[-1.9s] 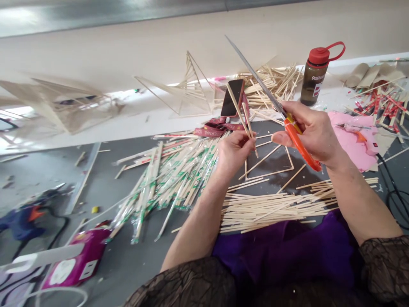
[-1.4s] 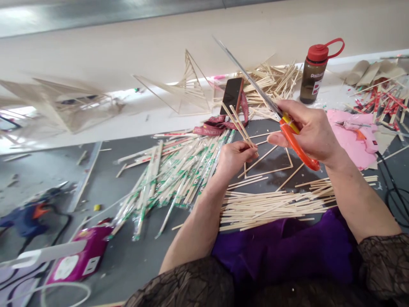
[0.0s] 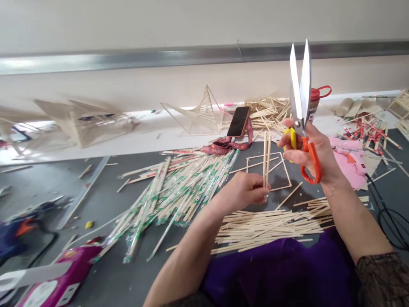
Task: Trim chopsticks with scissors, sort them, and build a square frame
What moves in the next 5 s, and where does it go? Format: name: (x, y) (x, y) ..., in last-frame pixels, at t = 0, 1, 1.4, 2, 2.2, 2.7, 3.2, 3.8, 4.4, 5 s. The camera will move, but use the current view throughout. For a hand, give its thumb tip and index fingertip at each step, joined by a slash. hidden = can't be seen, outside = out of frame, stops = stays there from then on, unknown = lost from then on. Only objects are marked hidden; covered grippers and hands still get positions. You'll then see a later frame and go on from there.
orange and yellow handled scissors: (300, 126) (289, 133) (274, 142) (266, 160) (265, 160) (266, 161) (313, 121) (287, 139) (279, 144) (278, 144)
bare wooden chopsticks: (266, 162) (267, 184) (256, 175) (237, 163) (240, 163) (242, 164) (274, 129) (247, 154) (250, 153) (254, 156)
left hand: (268, 190)/(267, 198) (276, 188)/(276, 189) (268, 170)/(262, 172) (243, 164)/(242, 166) (245, 165)/(244, 168) (248, 165)/(244, 170) (246, 160)/(245, 157) (243, 133)/(237, 133) (257, 138)/(252, 138) (262, 141)/(257, 142)
right hand: (281, 153)/(282, 124) (268, 157)/(269, 132) (261, 168)/(259, 142) (262, 184)/(256, 159) (260, 186)/(254, 158) (261, 182)/(256, 160) (296, 137)/(299, 118) (276, 156)/(279, 136) (273, 159)/(274, 138) (273, 160)/(274, 138)

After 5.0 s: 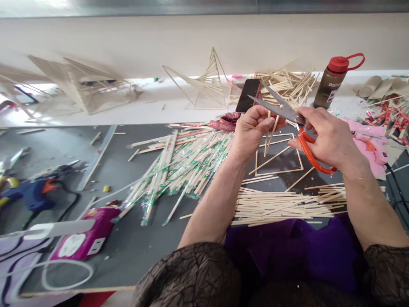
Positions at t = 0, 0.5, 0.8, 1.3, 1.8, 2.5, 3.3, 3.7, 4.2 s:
orange and yellow handled scissors: (298, 120) (296, 122) (291, 126) (289, 125) (285, 126) (282, 125) (288, 122) (293, 118) (300, 113)
bare wooden chopsticks: (268, 132) (267, 133) (270, 133) (268, 133) (266, 133) (266, 133) (264, 128) (260, 123) (267, 129)
left hand: (279, 116)/(272, 117) (275, 113)/(269, 115) (277, 117)/(270, 115) (274, 119)/(270, 118) (268, 125)/(269, 123) (272, 126)/(273, 127) (262, 109)/(261, 110) (256, 105)/(253, 106) (271, 115)/(268, 112)
right hand: (290, 138)/(292, 114) (287, 140)/(291, 116) (284, 145)/(286, 121) (282, 145)/(284, 120) (277, 144)/(280, 120) (272, 143)/(278, 118) (272, 141)/(281, 115) (278, 138)/(286, 111) (286, 131)/(293, 104)

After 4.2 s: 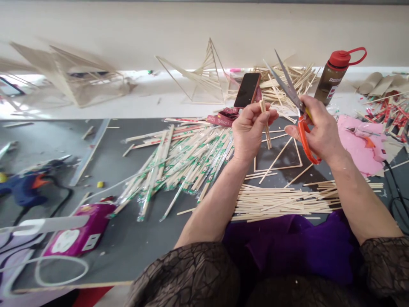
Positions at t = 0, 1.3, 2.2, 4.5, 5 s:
orange and yellow handled scissors: (300, 107) (294, 116) (287, 119) (311, 111) (283, 127)
bare wooden chopsticks: (266, 124) (265, 108) (264, 107) (254, 114) (254, 108)
left hand: (271, 109)/(267, 106) (265, 111)/(270, 108) (259, 114)/(265, 113) (235, 124)/(235, 126) (266, 116)/(264, 114)
right hand: (285, 126)/(293, 98) (283, 139)/(286, 109) (275, 140)/(281, 111) (292, 122)/(295, 113) (270, 147)/(271, 121)

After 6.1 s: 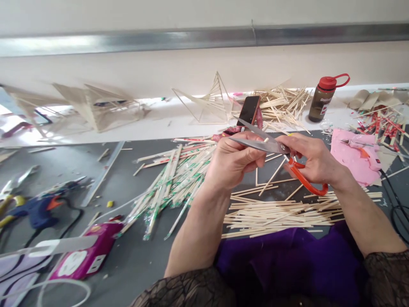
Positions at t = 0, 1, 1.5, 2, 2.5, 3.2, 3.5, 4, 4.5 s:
bare wooden chopsticks: (263, 145) (256, 135) (267, 143) (267, 145) (266, 141) (268, 144) (268, 146) (266, 152) (264, 131)
left hand: (272, 148)/(265, 149) (266, 139)/(262, 144) (274, 148)/(265, 151) (274, 151)/(266, 157) (275, 142)/(265, 145) (277, 149)/(269, 150) (275, 150)/(266, 151) (271, 157)/(262, 159) (260, 138)/(260, 140)
right hand: (286, 163)/(272, 147) (281, 163)/(272, 142) (288, 164)/(275, 148) (292, 162)/(278, 148) (287, 160)/(279, 143) (278, 171)/(275, 142) (278, 173)/(274, 144) (279, 176)/(273, 146) (271, 163)/(273, 141)

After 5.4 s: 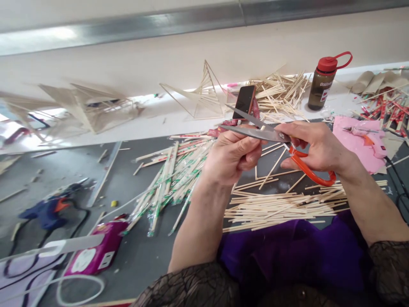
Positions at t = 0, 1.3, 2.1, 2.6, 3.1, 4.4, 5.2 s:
orange and yellow handled scissors: (282, 138) (283, 139) (280, 135) (279, 137) (284, 137) (308, 106) (303, 113)
bare wooden chopsticks: (261, 132) (260, 134) (255, 127) (260, 132) (261, 134) (279, 140) hidden
left hand: (266, 139)/(261, 146) (266, 141)/(257, 147) (256, 130)/(253, 134) (262, 137)/(263, 137) (269, 137)/(264, 143) (275, 139)/(276, 139) (267, 155)/(265, 159)
right hand: (277, 165)/(271, 138) (279, 166)/(271, 140) (272, 162)/(270, 134) (269, 169)/(267, 130) (269, 161)/(267, 139) (293, 123)/(294, 105) (286, 126)/(288, 116)

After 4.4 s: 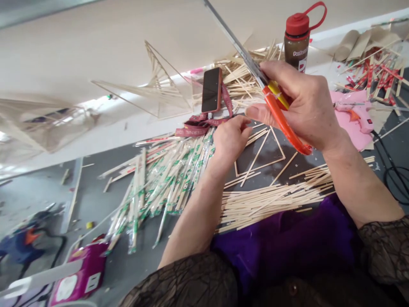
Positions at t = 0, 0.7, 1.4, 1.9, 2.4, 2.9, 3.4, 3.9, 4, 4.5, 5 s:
orange and yellow handled scissors: (263, 82) (254, 93) (250, 100) (250, 98) (250, 101) (246, 106) (247, 105) (247, 105) (247, 105) (255, 98) (263, 85)
bare wooden chopsticks: (257, 137) (257, 137) (250, 140) (219, 120) (223, 124) (234, 127) (230, 127) (233, 129) (232, 129) (231, 130) (239, 132)
left hand: (251, 128)/(252, 128) (244, 148)/(242, 153) (241, 148)/(242, 149) (230, 131)/(228, 135) (245, 135)/(244, 136) (250, 139)/(251, 135) (250, 139)/(250, 138) (251, 141)/(252, 143) (251, 141)/(251, 144) (250, 140)/(252, 139) (253, 142)/(257, 142)
right hand: (245, 109)/(246, 84) (223, 117)/(242, 100) (233, 128)/(239, 105) (227, 126)/(240, 106) (237, 128)/(236, 104) (230, 133)/(237, 113) (237, 133)/(235, 111) (238, 136)/(234, 111) (238, 135)/(235, 112) (236, 131)/(238, 101) (247, 118)/(244, 83)

